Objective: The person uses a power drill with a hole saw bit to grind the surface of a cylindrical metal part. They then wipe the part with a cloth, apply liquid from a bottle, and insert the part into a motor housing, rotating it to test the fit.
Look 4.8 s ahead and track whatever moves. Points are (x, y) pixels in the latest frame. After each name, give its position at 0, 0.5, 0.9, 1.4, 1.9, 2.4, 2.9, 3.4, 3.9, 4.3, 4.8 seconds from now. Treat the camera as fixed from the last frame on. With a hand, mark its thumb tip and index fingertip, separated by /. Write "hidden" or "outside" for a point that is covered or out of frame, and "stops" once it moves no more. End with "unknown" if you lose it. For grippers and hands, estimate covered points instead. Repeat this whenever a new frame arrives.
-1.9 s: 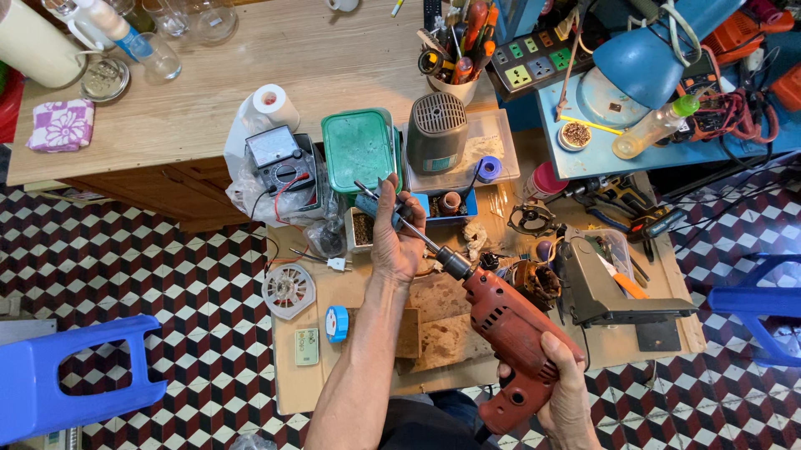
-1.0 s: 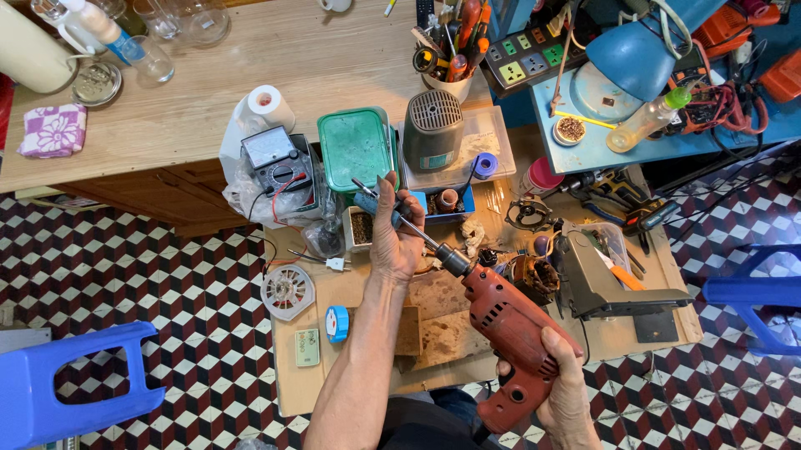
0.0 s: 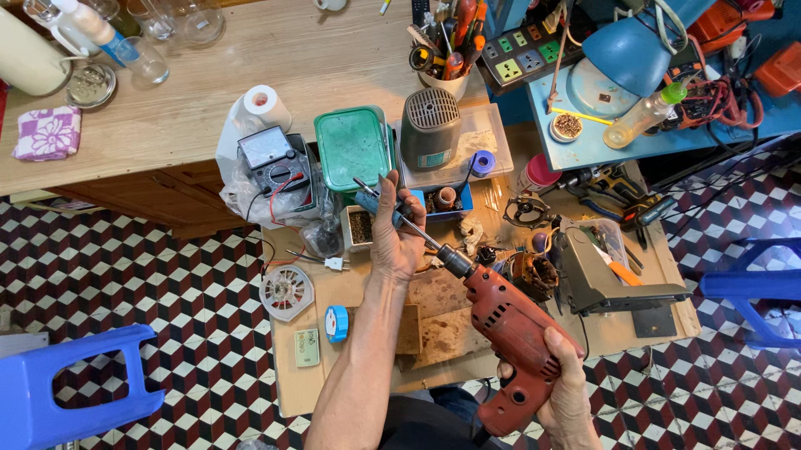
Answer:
right hand: (554, 331)/(520, 316) (553, 331)/(519, 318) (555, 332)/(520, 319) (556, 332)/(520, 319) (555, 335)/(521, 321) (557, 338)/(524, 323) (557, 339)/(525, 325) (557, 341)/(525, 322) (553, 340)/(523, 324) (553, 344)/(522, 327) (558, 349)/(527, 330)

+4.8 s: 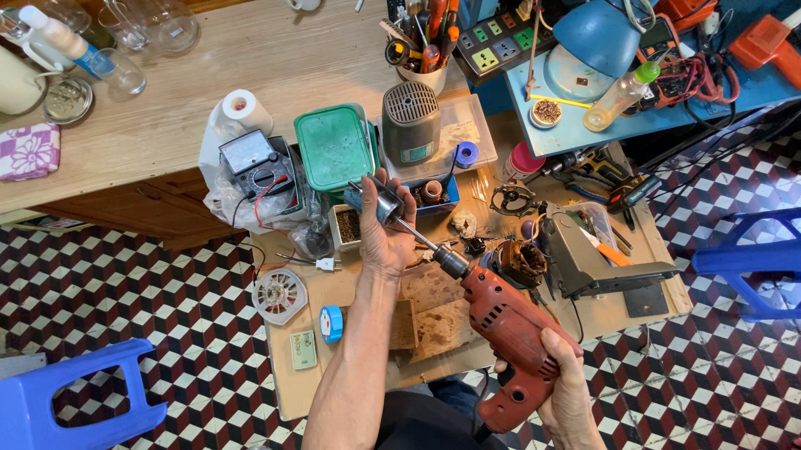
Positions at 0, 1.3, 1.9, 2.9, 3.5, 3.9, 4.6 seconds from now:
red power drill: (514, 333) (520, 338) (520, 338) (498, 331) (518, 344) (541, 351) (613, 309)
metal motor rotor with shaft: (387, 206) (388, 212) (389, 212) (395, 217) (447, 195) (478, 192) (516, 145)
blue-gray sandpaper piece: (358, 199) (359, 199) (360, 197) (384, 211) (391, 235) (404, 230) (426, 224)
left hand: (365, 186)/(380, 175) (368, 187)/(382, 180) (369, 186)/(384, 178) (377, 192)/(395, 190) (392, 214)/(397, 211) (413, 217)/(407, 213) (416, 222)/(412, 215)
right hand: (551, 334)/(520, 318) (556, 338)/(525, 322) (558, 338)/(526, 321) (533, 337)/(507, 322) (556, 364)/(529, 333) (577, 376)/(547, 345) (663, 321)/(626, 290)

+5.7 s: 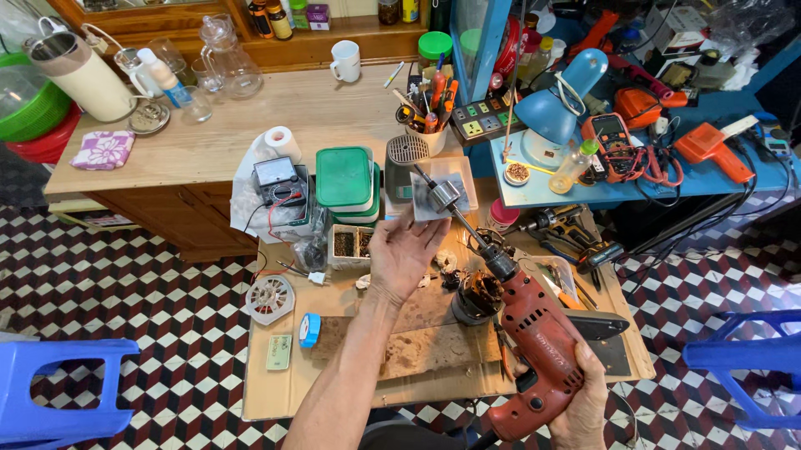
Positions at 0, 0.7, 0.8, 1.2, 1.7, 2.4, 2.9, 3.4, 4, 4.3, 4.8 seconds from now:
red power drill: (541, 337) (519, 342) (516, 343) (501, 345) (495, 342) (487, 342) (480, 337) (476, 336) stops
metal motor rotor with shaft: (444, 195) (411, 205) (409, 205) (403, 212) (401, 212) (391, 211) (385, 210) stops
blue-gray sandpaper piece: (436, 198) (411, 203) (410, 200) (405, 209) (405, 212) (385, 209) (379, 208) stops
left hand: (398, 215)/(418, 203) (368, 186)/(414, 176) (370, 186)/(410, 174) (368, 192)/(408, 192) (379, 184)/(407, 191) (366, 186)/(390, 187) (364, 186)/(383, 185) stops
right hand: (582, 346)/(553, 322) (558, 353)/(530, 331) (555, 354)/(527, 332) (535, 355)/(511, 338) (529, 353)/(505, 338) (519, 350)/(495, 335) (511, 345)/(489, 328) (508, 343)/(485, 329) stops

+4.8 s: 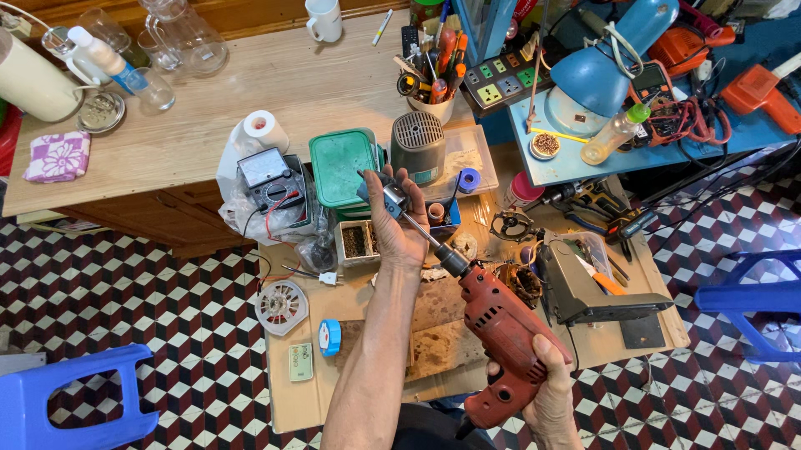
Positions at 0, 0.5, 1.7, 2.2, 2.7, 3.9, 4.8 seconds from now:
red power drill: (504, 329) (505, 330) (525, 338) (520, 337) (517, 336) (500, 336) (498, 336)
left hand: (368, 179)/(387, 171) (368, 179)/(387, 171) (386, 183)/(402, 175) (382, 182)/(395, 172) (378, 185)/(393, 175) (373, 183)/(387, 167) (375, 189)/(384, 175)
right hand: (543, 339)/(511, 318) (543, 341)/(511, 321) (561, 346)/(530, 328) (556, 344)/(524, 325) (554, 345)/(524, 323) (538, 347)/(510, 327) (538, 347)/(511, 328)

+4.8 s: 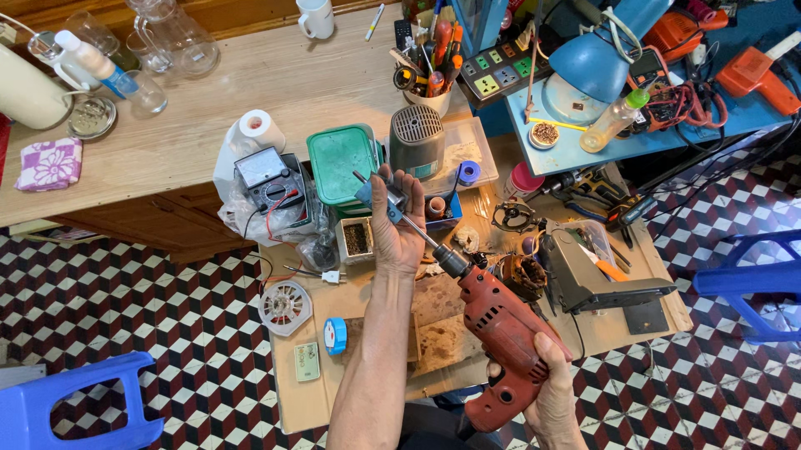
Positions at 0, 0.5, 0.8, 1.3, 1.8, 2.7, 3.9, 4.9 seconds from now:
red power drill: (504, 328) (527, 342) (530, 361) (530, 385) (528, 407) (513, 399) (506, 405) (502, 402)
metal motor rotor with shaft: (390, 201) (395, 216) (412, 239) (412, 262) (428, 290) (413, 307) (418, 301) (400, 313)
blue-gray sandpaper piece: (382, 202) (375, 208) (352, 272) (387, 281) stops
left hand: (375, 185)/(384, 171) (366, 194)/(383, 187) (365, 251)/(370, 259) (405, 308)/(390, 292) (486, 328)/(494, 329) (464, 326)/(475, 335) (480, 329)/(477, 338) (478, 326)/(477, 336)
right hand: (545, 337)/(516, 319) (562, 347)/(529, 327) (565, 368)/(536, 349) (566, 392)/(540, 373) (558, 413)/(534, 400) (568, 409)/(506, 390) (532, 402)/(502, 401) (528, 401)/(502, 400)

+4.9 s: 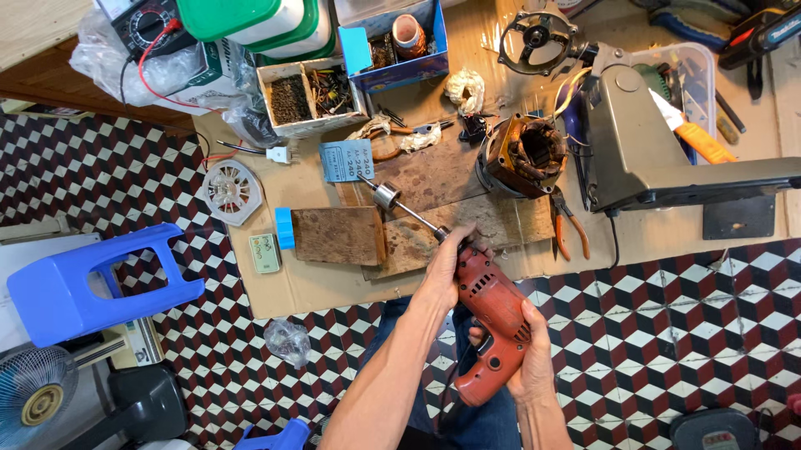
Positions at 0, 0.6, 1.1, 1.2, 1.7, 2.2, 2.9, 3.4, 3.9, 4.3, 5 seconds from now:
red power drill: (496, 302) (608, 397) outside outside outside outside hidden hidden hidden hidden hidden
metal motor rotor with shaft: (386, 195) (409, 192) (405, 175) (397, 177) (486, 246) (649, 250) (536, 203) (467, 163) (476, 160) (475, 174) (439, 196)
left hand: (476, 216)/(475, 227) (413, 219)/(425, 179) (413, 194)/(427, 162) (408, 198)/(424, 160) (498, 237)/(502, 215) (668, 257)/(649, 210) (537, 171)/(559, 149) (430, 147)/(468, 124) (449, 161)/(478, 148) (450, 181)/(459, 153) (443, 199)/(443, 181)
right hand: (529, 303)/(501, 295) (656, 394)/(625, 372) outside outside outside outside (681, 232)/(655, 213) (474, 196)/(491, 150) (460, 191)/(496, 125) (462, 202)/(484, 155) (441, 221)/(454, 177)

